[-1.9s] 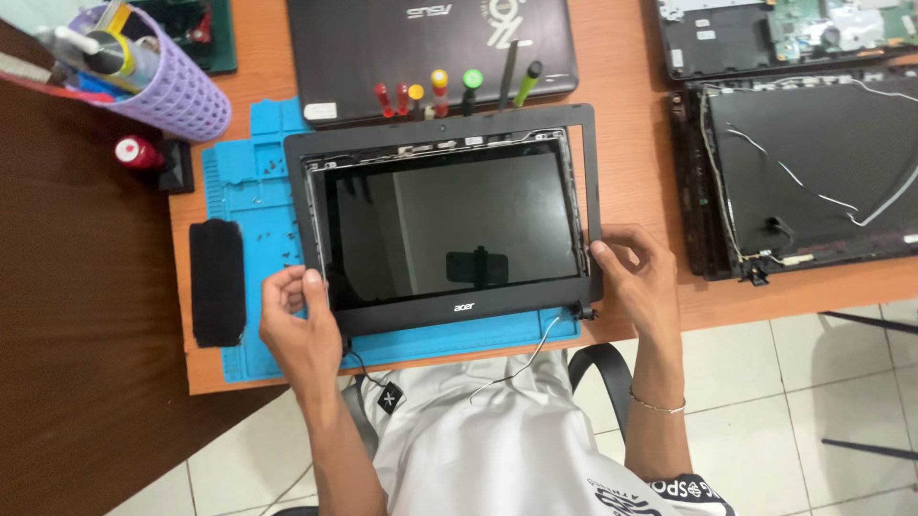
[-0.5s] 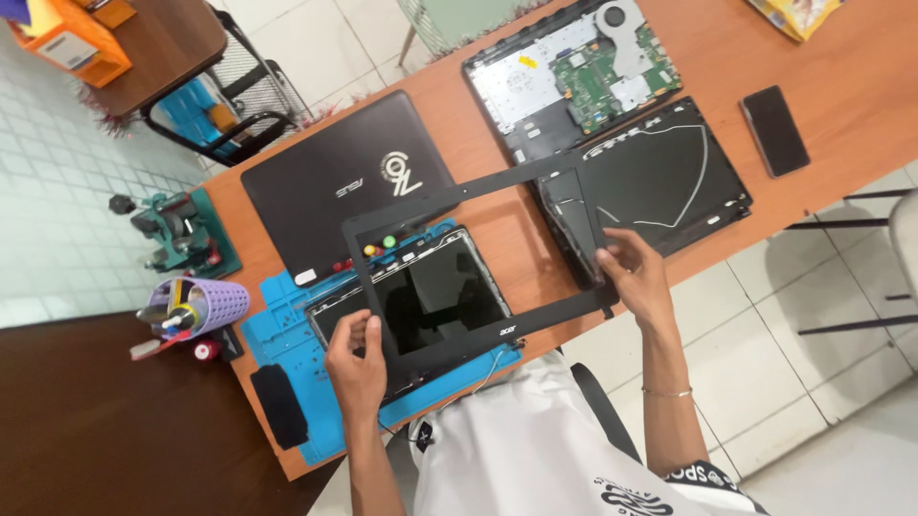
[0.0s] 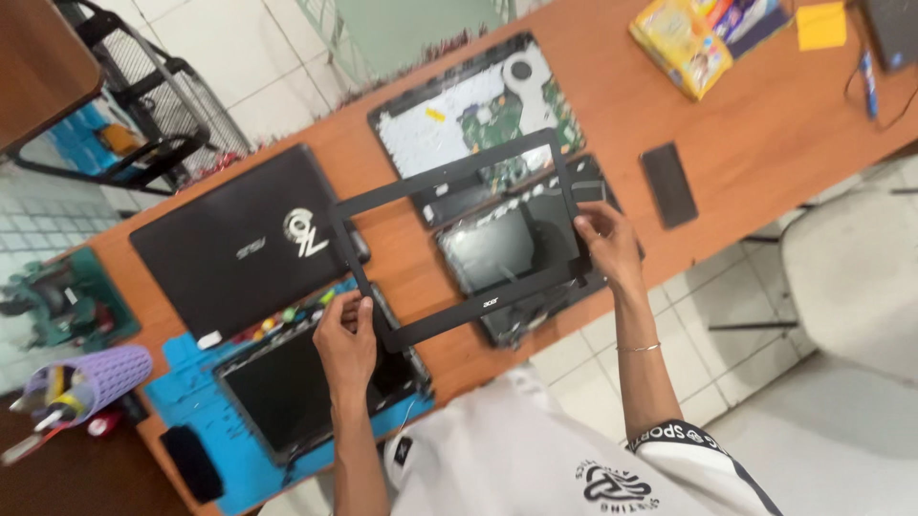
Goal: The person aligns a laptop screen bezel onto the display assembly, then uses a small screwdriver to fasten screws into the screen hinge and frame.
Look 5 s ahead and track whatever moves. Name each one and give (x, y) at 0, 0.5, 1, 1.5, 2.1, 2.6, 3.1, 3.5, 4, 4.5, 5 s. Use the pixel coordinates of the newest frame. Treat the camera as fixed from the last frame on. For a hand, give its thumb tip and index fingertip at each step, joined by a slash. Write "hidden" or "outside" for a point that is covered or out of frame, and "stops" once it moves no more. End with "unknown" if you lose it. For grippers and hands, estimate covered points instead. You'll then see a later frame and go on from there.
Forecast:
black Acer screen bezel: (491, 302) (517, 184) (514, 167) (511, 163) (512, 158) (517, 158) (515, 155) (514, 153) (522, 148) stops
laptop display assembly with glossy screen: (313, 387) (313, 387) (313, 387) (313, 387) (313, 387) (313, 387) (313, 387) (313, 387) (313, 387) (313, 387) (353, 355)
left hand: (366, 299)/(361, 294) (421, 183)/(406, 172) (422, 166)/(409, 156) (423, 168)/(410, 162) (412, 152)/(409, 154) (420, 155)/(413, 158) (427, 139)/(417, 147) (420, 147)/(412, 147) (402, 187)/(407, 202) (329, 347)/(334, 350) (288, 422)/(275, 423)
right hand: (577, 220)/(576, 209) (590, 115)/(593, 89) (583, 101)/(583, 77) (576, 98)/(575, 74) (605, 51)/(572, 69) (598, 57)/(573, 70) (601, 52)/(571, 71) (585, 59)/(573, 65) (570, 93)/(570, 108) (442, 267)/(441, 272) (413, 317)/(413, 288)

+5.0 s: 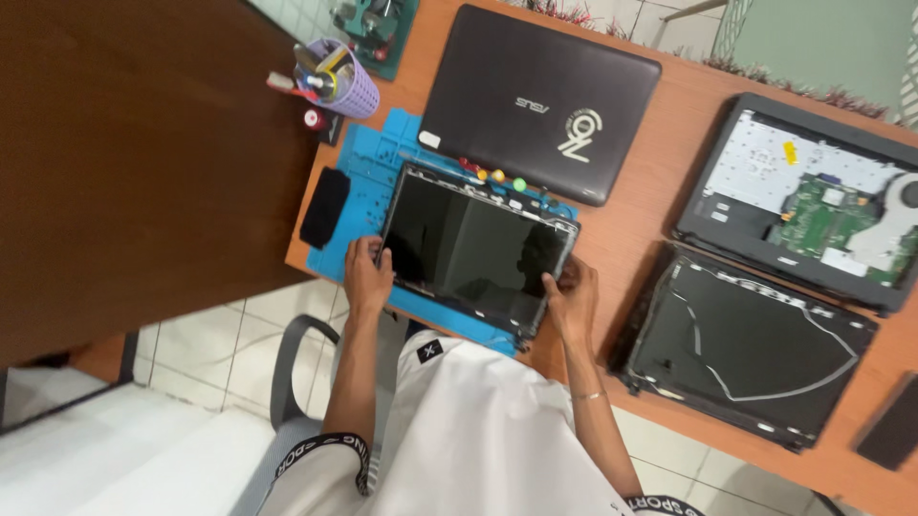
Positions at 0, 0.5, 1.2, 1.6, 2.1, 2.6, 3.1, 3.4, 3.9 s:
laptop display assembly with glossy screen: (473, 252) (478, 247) (476, 227) (476, 227) (477, 226) (468, 226) (467, 222) stops
lime-green precision screwdriver: (551, 202) (551, 202) (551, 202) (551, 202) (551, 202) (551, 202) (546, 162) hidden hidden
left hand: (387, 248)/(379, 239) (389, 243)/(382, 234) (385, 226)/(387, 219) (385, 227)/(384, 217) (385, 226)/(387, 218) (421, 215)/(414, 217) (512, 183)/(523, 168) (538, 158)/(550, 149) (545, 157)/(540, 154)
right hand: (545, 274)/(567, 254) (551, 273)/(569, 261) (544, 271)/(556, 250) (546, 271)/(563, 257) (549, 272)/(562, 260) (551, 251)/(575, 236) (547, 194)/(555, 171) stops

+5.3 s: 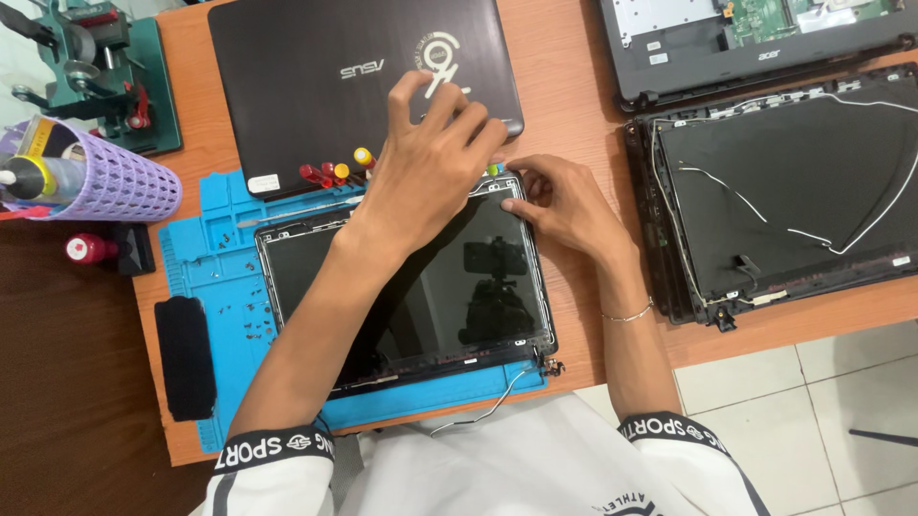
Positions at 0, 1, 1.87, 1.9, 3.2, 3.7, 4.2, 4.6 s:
lime-green precision screwdriver: (495, 168) hidden hidden hidden hidden hidden (524, 137) hidden
left hand: (480, 141)/(485, 139) (512, 177)/(511, 156) (508, 175)/(505, 169) (508, 177)/(504, 171) (508, 175)/(514, 145) (506, 177)/(503, 163) (504, 174)/(503, 159) (498, 168)/(500, 158)
right hand: (505, 209)/(508, 165) (512, 201)/(527, 183) stops

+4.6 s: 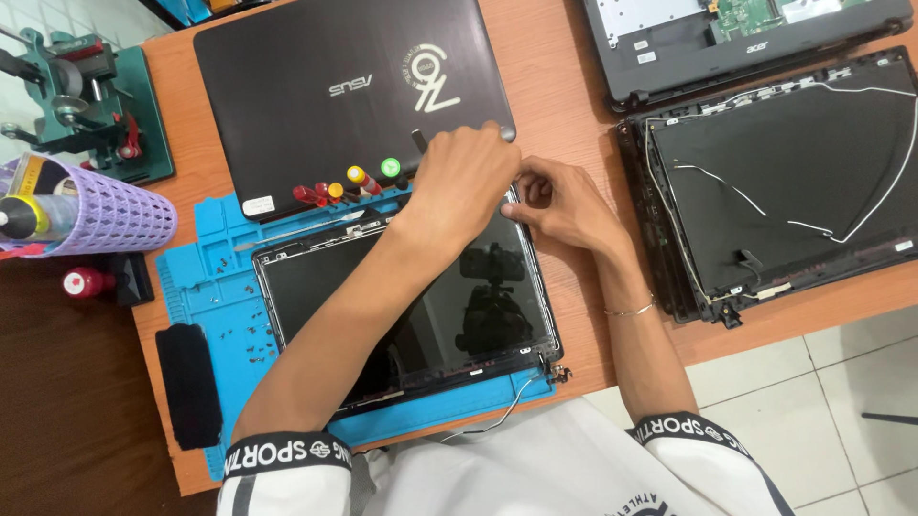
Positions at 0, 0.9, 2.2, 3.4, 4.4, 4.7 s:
lime-green precision screwdriver: hidden hidden hidden (507, 160) (182, 320) (192, 321)
left hand: (485, 181)/(486, 172) (501, 197)/(505, 168) (511, 186)/(505, 172) (481, 187)/(483, 172) (181, 329)/(177, 315) (189, 331)/(184, 317)
right hand: (503, 212)/(516, 193) (505, 219)/(516, 191) (506, 217)/(521, 190) (507, 220)/(514, 186) (335, 303)/(308, 272) (300, 310)/(268, 276)

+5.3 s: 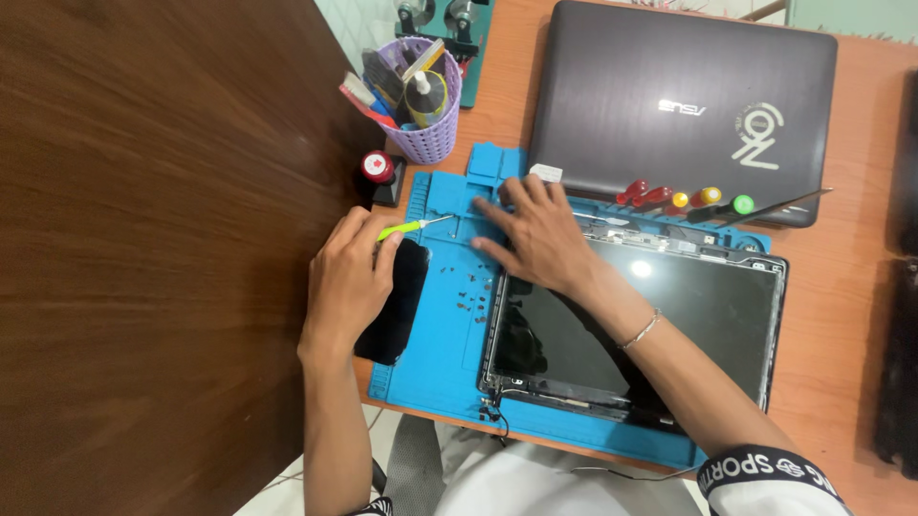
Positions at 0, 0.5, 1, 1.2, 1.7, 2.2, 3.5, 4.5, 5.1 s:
lime-green precision screwdriver: (403, 228) (397, 228) (388, 235) (383, 238) (377, 248) (378, 253) (399, 257) (547, 251) (752, 260)
left hand: (397, 234)/(396, 225) (392, 234)/(393, 226) (384, 243)/(387, 231) (378, 245)/(381, 230) (373, 255)/(374, 240) (376, 259)/(376, 246) (391, 264)/(393, 255) (552, 258)/(542, 246) (765, 271)/(753, 253)
right hand: (471, 246)/(477, 197) (470, 249)/(473, 205) (468, 249)/(469, 209) (469, 268)/(465, 240) (460, 271)/(438, 227) (468, 267)/(453, 230) (492, 265)/(468, 219) (633, 268)/(647, 267) (767, 287)/(786, 252)

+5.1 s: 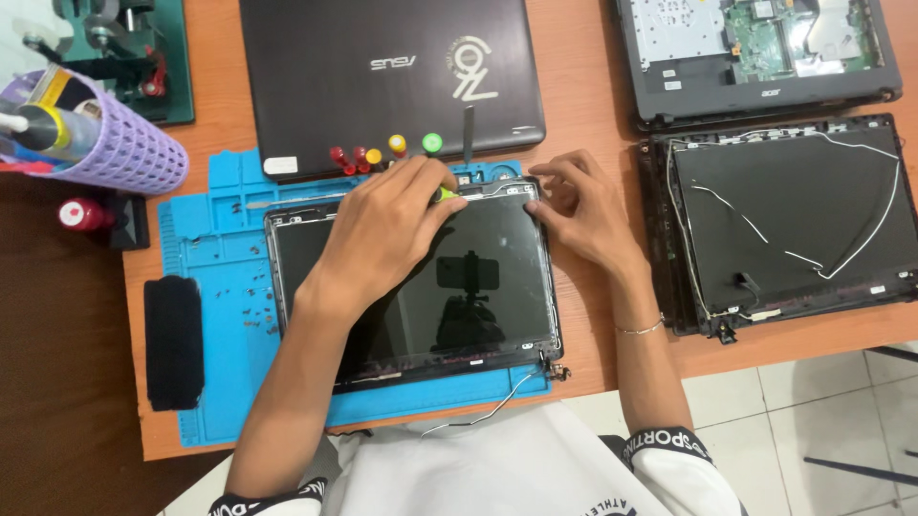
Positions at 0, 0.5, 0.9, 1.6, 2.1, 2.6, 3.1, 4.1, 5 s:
lime-green precision screwdriver: (446, 195) (524, 164) (532, 160) hidden hidden hidden hidden hidden hidden
left hand: (460, 201)/(444, 188) (534, 160)/(518, 151) (544, 158)/(531, 149) (519, 173)/(544, 152) (542, 167)/(541, 150) (549, 171)/(557, 158) (551, 173)/(558, 157) (541, 164)/(549, 149) (527, 175)/(535, 161)
right hand: (527, 208)/(529, 171) (535, 206)/(534, 171) (537, 207)/(533, 169) (537, 202)/(535, 178) (537, 201)/(538, 185) (535, 201)/(544, 188) stops

